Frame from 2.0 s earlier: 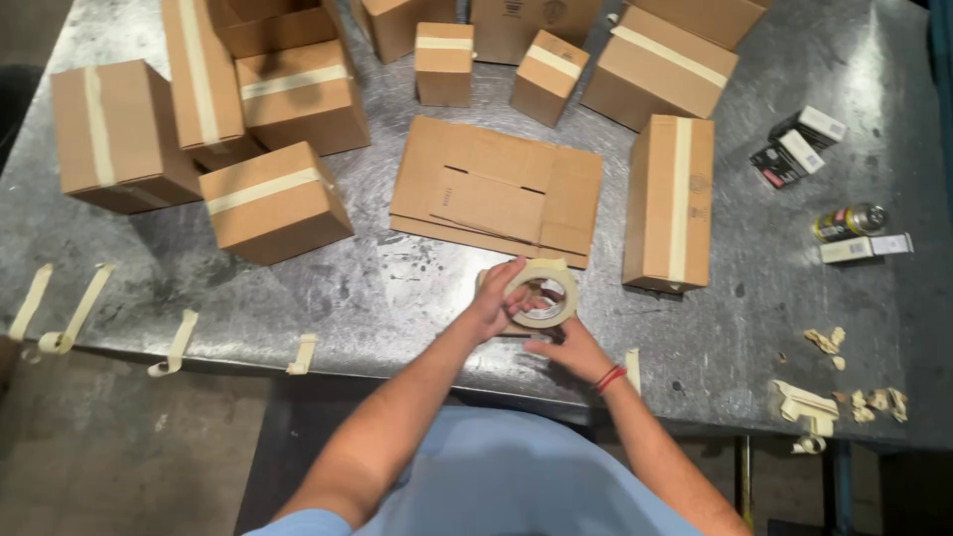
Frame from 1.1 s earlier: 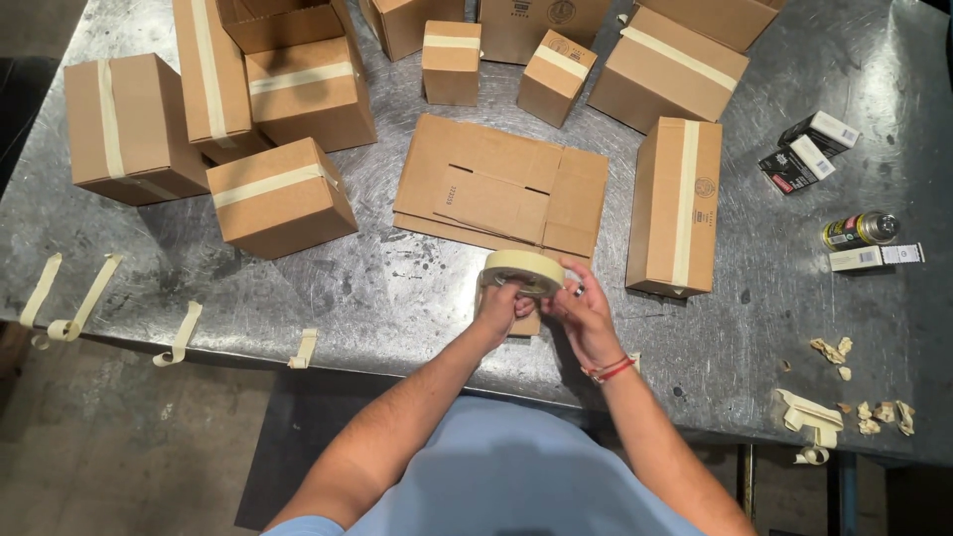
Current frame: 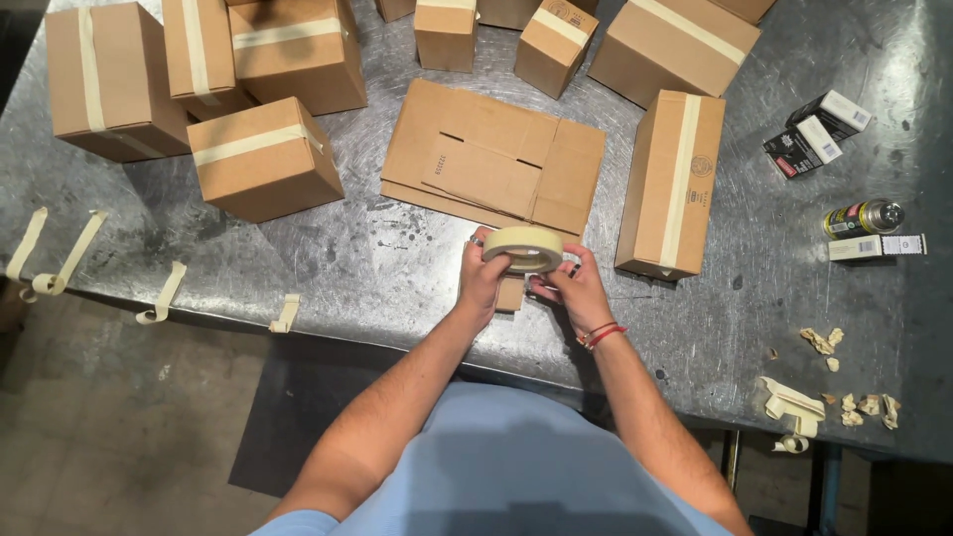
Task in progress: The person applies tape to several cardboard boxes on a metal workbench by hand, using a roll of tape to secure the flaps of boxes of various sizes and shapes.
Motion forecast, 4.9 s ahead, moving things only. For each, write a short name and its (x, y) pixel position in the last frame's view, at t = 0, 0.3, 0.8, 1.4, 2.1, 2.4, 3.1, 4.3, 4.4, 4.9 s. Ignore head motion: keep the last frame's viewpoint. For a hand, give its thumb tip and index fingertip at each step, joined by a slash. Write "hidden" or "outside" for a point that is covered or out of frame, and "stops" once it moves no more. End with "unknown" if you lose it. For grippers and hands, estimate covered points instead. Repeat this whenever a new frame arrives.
roll of masking tape: (523, 250) (531, 267) (534, 269) (491, 253) (421, 254) (419, 256) (430, 266) (420, 279) (419, 278) (400, 253)
small cardboard box: (502, 289) (502, 289) (502, 289) (502, 289) (502, 289) (502, 289) (482, 273) stops
left hand: (515, 259)/(505, 245) (524, 258)/(502, 252) (529, 262)/(507, 255) (488, 250)/(467, 240) (423, 248)/(401, 239) (418, 252)/(400, 243) (446, 286)/(448, 243) (446, 266)/(453, 265) (448, 262)/(454, 265) (449, 244)/(452, 248)
right hand: (543, 273)/(564, 248) (529, 280)/(548, 254) (531, 288)/(568, 254) (508, 292)/(512, 263) (510, 289)/(513, 261) (515, 272)/(511, 259) (474, 271)/(470, 233) (452, 266)/(460, 269) stops

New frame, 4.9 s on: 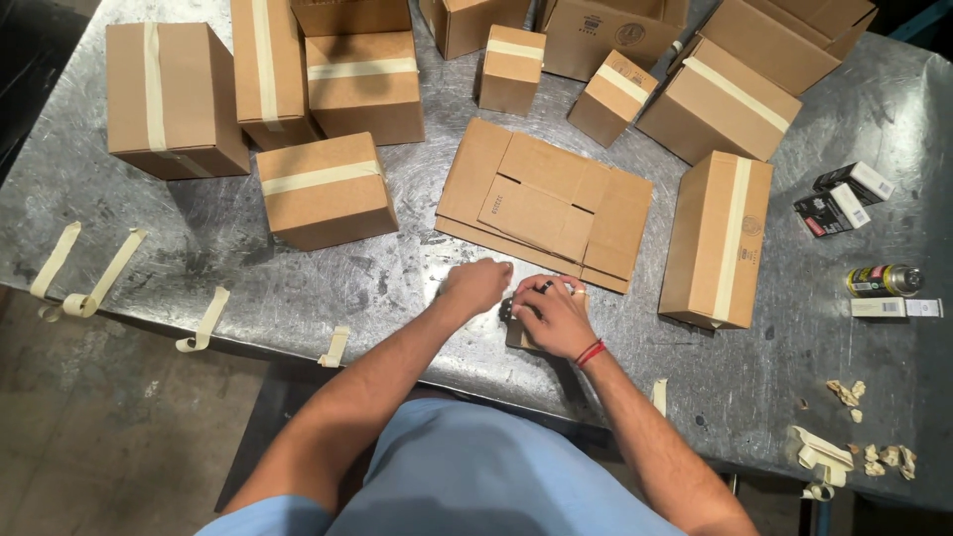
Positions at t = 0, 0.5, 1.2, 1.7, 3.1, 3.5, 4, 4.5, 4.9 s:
roll of masking tape: (461, 293) (442, 267) stops
small cardboard box: (539, 319) (540, 319) (548, 321) (557, 324) (659, 142) (665, 136) stops
small cardboard box with printed number: (535, 217) (535, 217) (535, 217) (535, 217) (535, 217) (543, 223) (583, 254) (577, 313) (583, 322)
left hand: (508, 287)/(506, 289) (497, 304)/(491, 270) (527, 306)/(516, 291) (504, 318)/(499, 306) (555, 276)/(554, 256) (521, 229)/(496, 196) (556, 297)/(512, 258) (576, 310)/(532, 253) (562, 328)/(550, 277)
right hand: (517, 312)/(517, 314) (516, 340)/(521, 313) (513, 353)/(522, 270) (631, 297)/(637, 272) (674, 139)/(684, 159) (582, 232)/(604, 227) (625, 282)/(628, 256) (594, 335)/(596, 307) (609, 336)/(613, 303)

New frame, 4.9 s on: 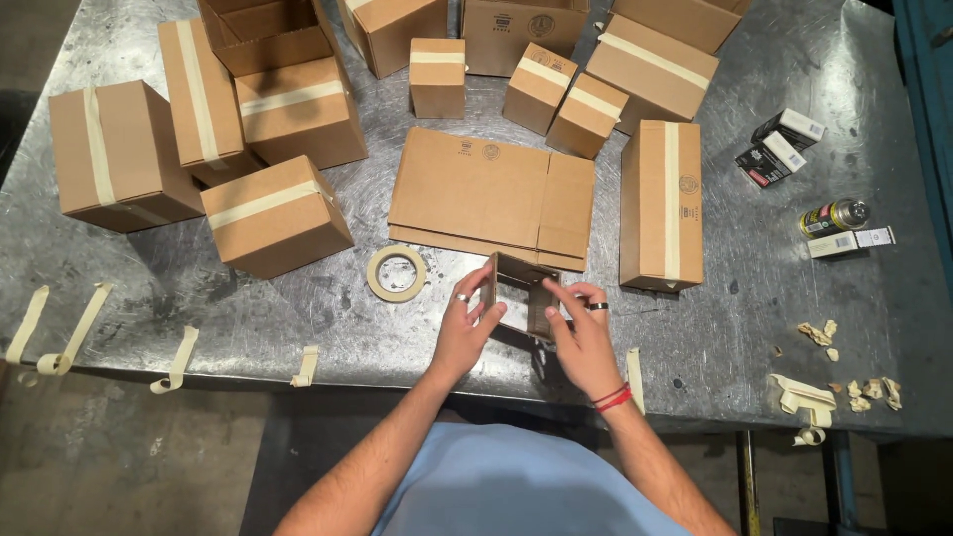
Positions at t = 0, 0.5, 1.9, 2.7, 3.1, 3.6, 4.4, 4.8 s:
roll of masking tape: (396, 272) (396, 272) (398, 276) (554, 282) (565, 247) (542, 262) (542, 258) (551, 286)
small cardboard box with printed number: (521, 301) (521, 293) (518, 298) (543, 308) stops
left hand: (503, 309)/(489, 264) (525, 319)/(506, 272) (413, 312)/(397, 280) (537, 246)/(544, 268) (570, 269)/(565, 240) (547, 263)/(550, 270) (561, 267)/(557, 260) (556, 262)/(537, 258)
right hand: (552, 311)/(552, 279) (521, 350)/(533, 303) (536, 336)/(543, 289) (578, 295)/(586, 262) (562, 273)/(573, 248) (559, 296)/(577, 243) (574, 272)/(565, 265) (574, 282)/(569, 278)

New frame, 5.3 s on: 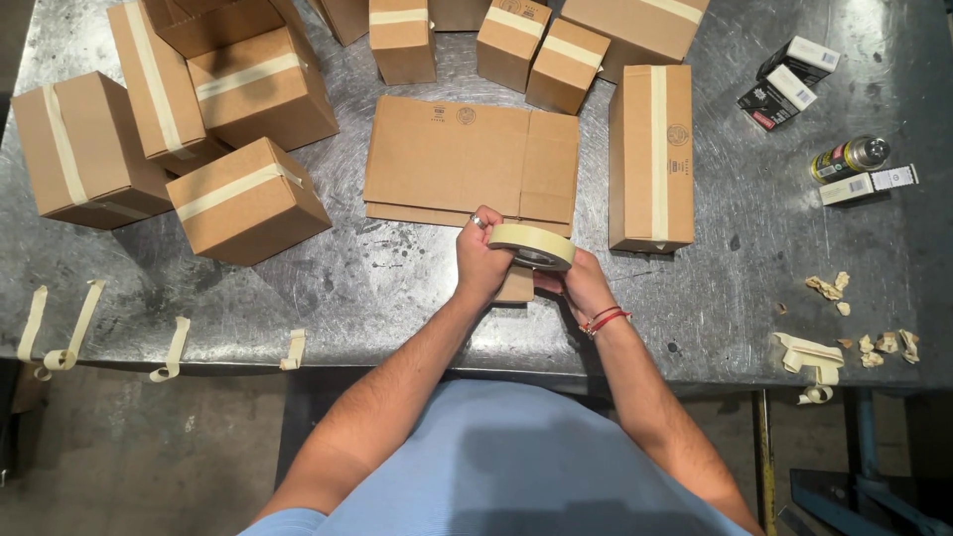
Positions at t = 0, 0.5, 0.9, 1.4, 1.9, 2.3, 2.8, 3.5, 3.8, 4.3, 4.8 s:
roll of masking tape: (530, 247) (523, 246) (525, 246) (437, 256) (417, 258) (414, 259) (407, 278) (435, 272) (429, 270) (435, 271) hidden
small cardboard box with printed number: (512, 283) (512, 283) (512, 283) (512, 283) (512, 283) (464, 270) (469, 271) (472, 274) (459, 275) stops
left hand: (520, 236)/(502, 236) (513, 237)/(497, 236) (512, 233)/(496, 237) (426, 245)/(406, 252) (408, 247)/(389, 254) (400, 251)/(400, 238) (414, 289)/(422, 241) (455, 302)/(448, 263) (452, 302)/(442, 265) (454, 274)/(460, 264) (451, 276)/(457, 281)
right hand: (544, 254)/(538, 252) (535, 276)/(555, 251) (503, 283)/(512, 224) (511, 270)/(503, 251) (510, 263)/(504, 249) (503, 264)/(503, 247) (510, 265)/(510, 248) (493, 272)/(501, 252) (447, 275)/(466, 243) (456, 272)/(465, 263) (450, 273)/(460, 273)

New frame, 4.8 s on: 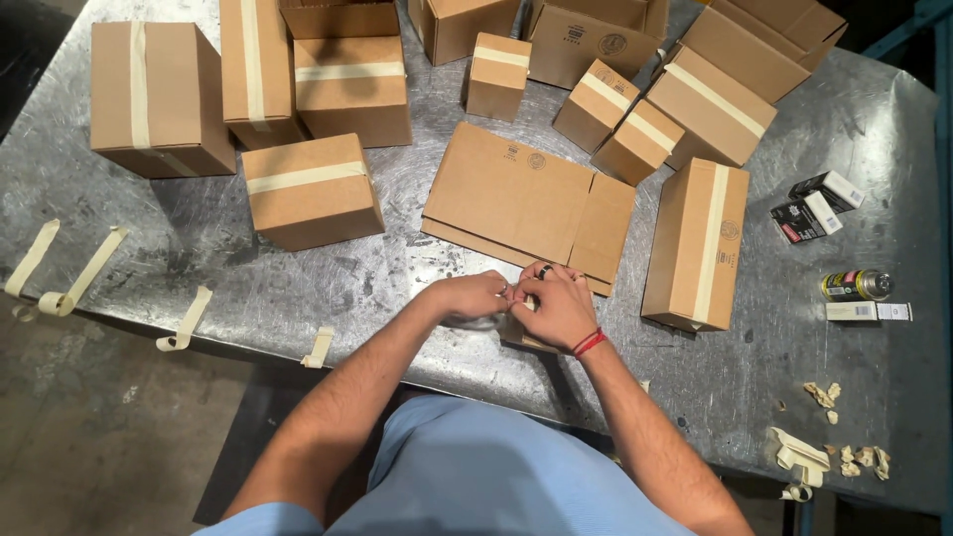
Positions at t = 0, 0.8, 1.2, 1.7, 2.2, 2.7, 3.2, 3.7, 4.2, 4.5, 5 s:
small cardboard box with printed number: (536, 320) (538, 319) (541, 318) (542, 320) (546, 320) (559, 318) (560, 315) (569, 315) (558, 307) (557, 294) (548, 306)
left hand: (509, 308)/(508, 313) (506, 298)/(497, 304) (461, 294)/(477, 260) (524, 307)/(505, 279) (527, 305)/(519, 297) (526, 342)/(516, 301) (552, 340)/(518, 299) (521, 297)/(527, 298) (555, 300)/(527, 289) (556, 276)/(516, 276) (535, 287)/(527, 267)
right hand: (513, 306)/(521, 308) (517, 310)/(518, 310) (527, 297)/(519, 309) (531, 294)/(526, 314) (533, 284)/(518, 255) (626, 355)/(618, 317) (622, 331)/(585, 306) (647, 325)/(605, 313) (588, 301)/(590, 296) (620, 297)/(606, 290) (860, 288)/(924, 286)

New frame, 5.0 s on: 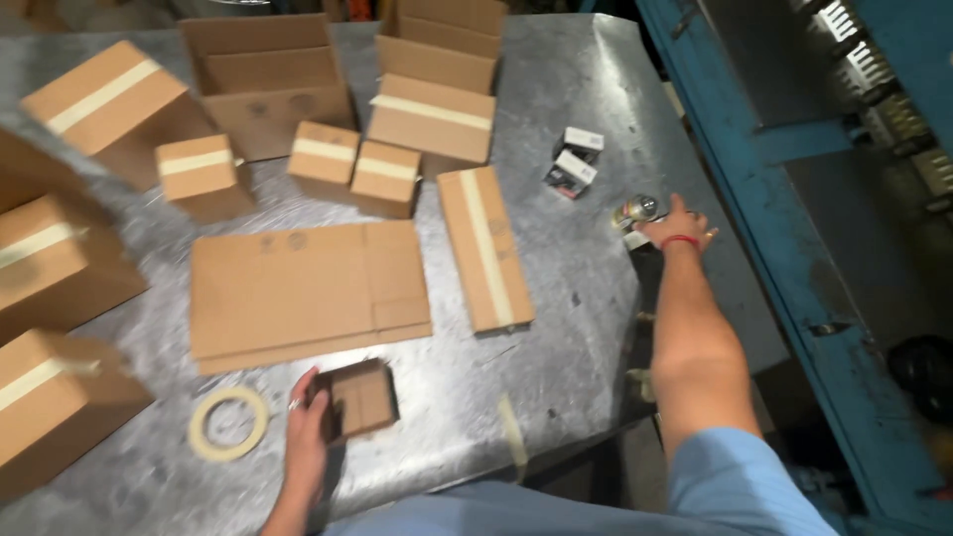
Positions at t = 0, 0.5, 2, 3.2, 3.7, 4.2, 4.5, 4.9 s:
roll of masking tape: (228, 424) (228, 424) (228, 424) (228, 424) (246, 420) (372, 394) (360, 362) (342, 375)
small cardboard box with printed number: (356, 399) (357, 402) (317, 430) (346, 414) (344, 412) (354, 429) stops
yellow and black metal can: (636, 211) (634, 206) (314, 418) hidden hidden hidden hidden hidden
left hand: (324, 394)/(319, 369) (320, 402)/(316, 374) (301, 467)/(286, 400) (343, 423)/(311, 392) (271, 443)/(257, 436) (346, 361)/(359, 385) (338, 396)/(354, 357) (348, 373)/(367, 379)
right hand: (632, 223)/(676, 198) (623, 215)/(645, 205) (354, 426)/(351, 413) (361, 451)/(359, 384) (368, 445)/(359, 390) (374, 426)/(377, 378) (363, 395)/(363, 369) (376, 393)/(376, 354)

